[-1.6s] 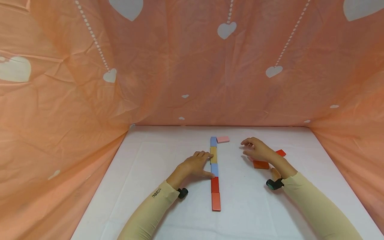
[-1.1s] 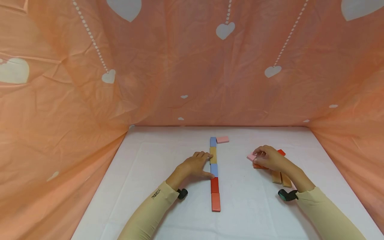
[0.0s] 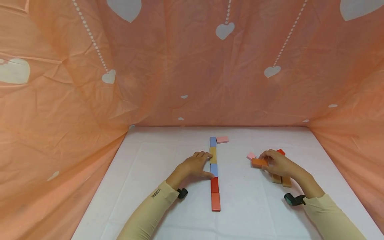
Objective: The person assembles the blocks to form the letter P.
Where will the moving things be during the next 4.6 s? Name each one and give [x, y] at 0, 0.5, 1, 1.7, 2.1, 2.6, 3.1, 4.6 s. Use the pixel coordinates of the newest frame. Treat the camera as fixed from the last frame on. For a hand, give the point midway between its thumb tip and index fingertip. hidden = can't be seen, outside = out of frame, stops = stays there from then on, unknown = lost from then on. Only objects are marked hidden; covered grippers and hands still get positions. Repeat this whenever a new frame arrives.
orange rectangular block: [260, 163] [250, 150] [242, 143] [237, 141] stops
right hand: [259, 165] [249, 152] [240, 145] [236, 142] [235, 142] [235, 142] [237, 142] [270, 155]

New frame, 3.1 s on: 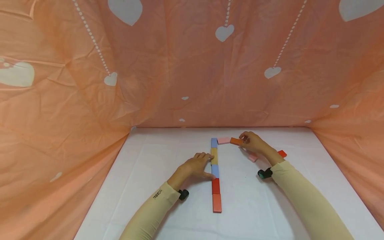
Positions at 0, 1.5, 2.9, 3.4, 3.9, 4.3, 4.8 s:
red rectangular block: [282, 154] [279, 154] [265, 150] [255, 146] [249, 144] stops
right hand: [238, 143] [271, 156] [263, 153] [253, 149] [248, 147] [247, 149] [247, 151]

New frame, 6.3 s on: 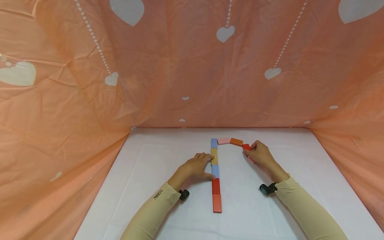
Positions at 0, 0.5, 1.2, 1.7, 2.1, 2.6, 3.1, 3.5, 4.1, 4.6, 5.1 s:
small pink square block: [252, 161] [252, 160] [253, 158] [251, 159] [244, 159] [233, 160] [225, 160] [222, 160] stops
right hand: [246, 152] [249, 154] [251, 161] [250, 162] [243, 162] [232, 162] [224, 161] stops

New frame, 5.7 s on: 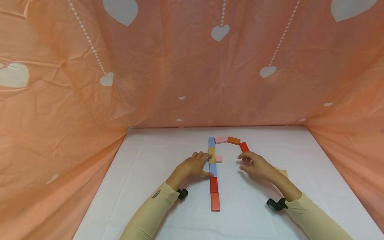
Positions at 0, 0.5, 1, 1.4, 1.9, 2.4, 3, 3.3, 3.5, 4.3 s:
plain wooden block: [274, 174] [274, 174] [274, 174] [274, 174] [271, 172] [270, 173] [266, 171] [257, 168] [252, 166] [235, 161]
right hand: [237, 164] [254, 165] [266, 174] [268, 176] [265, 173] [266, 175] [263, 173] [254, 169] [249, 167] [233, 163]

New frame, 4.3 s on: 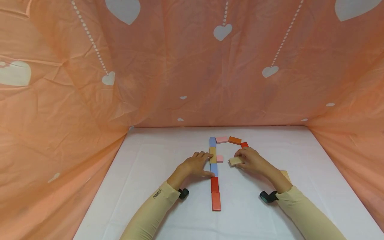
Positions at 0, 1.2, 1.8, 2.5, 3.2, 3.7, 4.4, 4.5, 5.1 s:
right hand: [234, 163] [228, 161] [228, 161] [236, 158] [262, 165] [275, 172] [284, 178] [284, 178] [275, 178]

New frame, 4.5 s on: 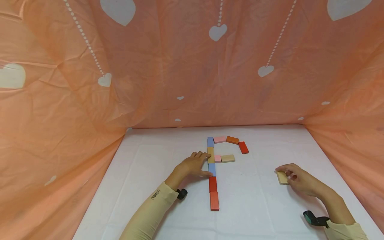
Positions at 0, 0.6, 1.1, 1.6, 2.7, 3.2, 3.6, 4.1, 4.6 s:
plain wooden block: [282, 177] [275, 176] [271, 175] [259, 168] [241, 158] stops
right hand: [281, 177] [272, 177] [269, 177] [256, 168] [239, 160] stops

